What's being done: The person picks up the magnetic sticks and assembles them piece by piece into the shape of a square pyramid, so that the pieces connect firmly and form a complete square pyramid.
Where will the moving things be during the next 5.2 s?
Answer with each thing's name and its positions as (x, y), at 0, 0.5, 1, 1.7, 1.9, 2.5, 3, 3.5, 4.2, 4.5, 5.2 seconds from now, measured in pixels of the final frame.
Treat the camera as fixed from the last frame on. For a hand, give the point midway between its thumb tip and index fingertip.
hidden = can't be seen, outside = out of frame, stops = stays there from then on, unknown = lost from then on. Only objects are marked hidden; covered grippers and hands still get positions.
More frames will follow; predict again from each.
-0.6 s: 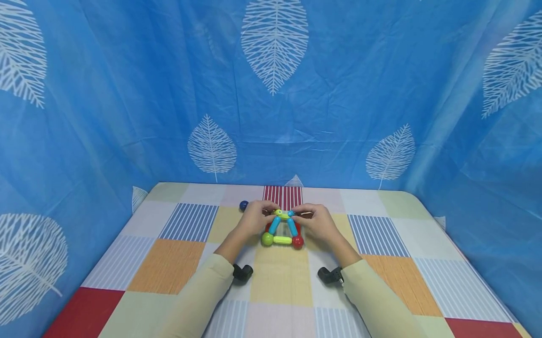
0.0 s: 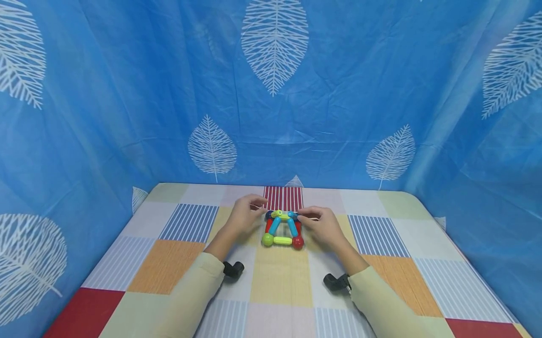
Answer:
dark blue magnetic ball: (245, 206) (245, 206) (245, 206) (245, 207) (245, 206) (254, 208) (276, 210) (282, 212) stops
left hand: (268, 206) (250, 200) (249, 205) (248, 206) (248, 206) (258, 209) (279, 211) (286, 213) (286, 216) (284, 216) (273, 235)
right hand: (299, 216) (302, 231) (299, 241) (299, 243) (299, 242) (299, 242) (299, 242) (299, 242) (297, 238) (297, 234) (296, 231)

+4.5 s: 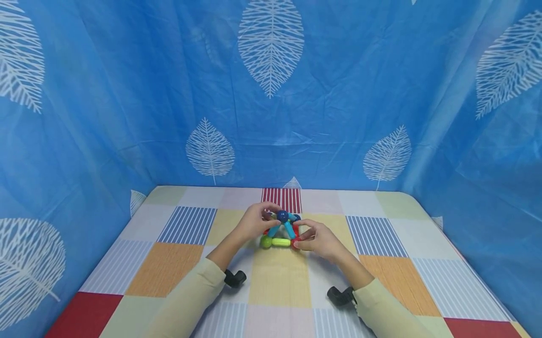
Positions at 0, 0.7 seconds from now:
left hand: (282, 217) (271, 236)

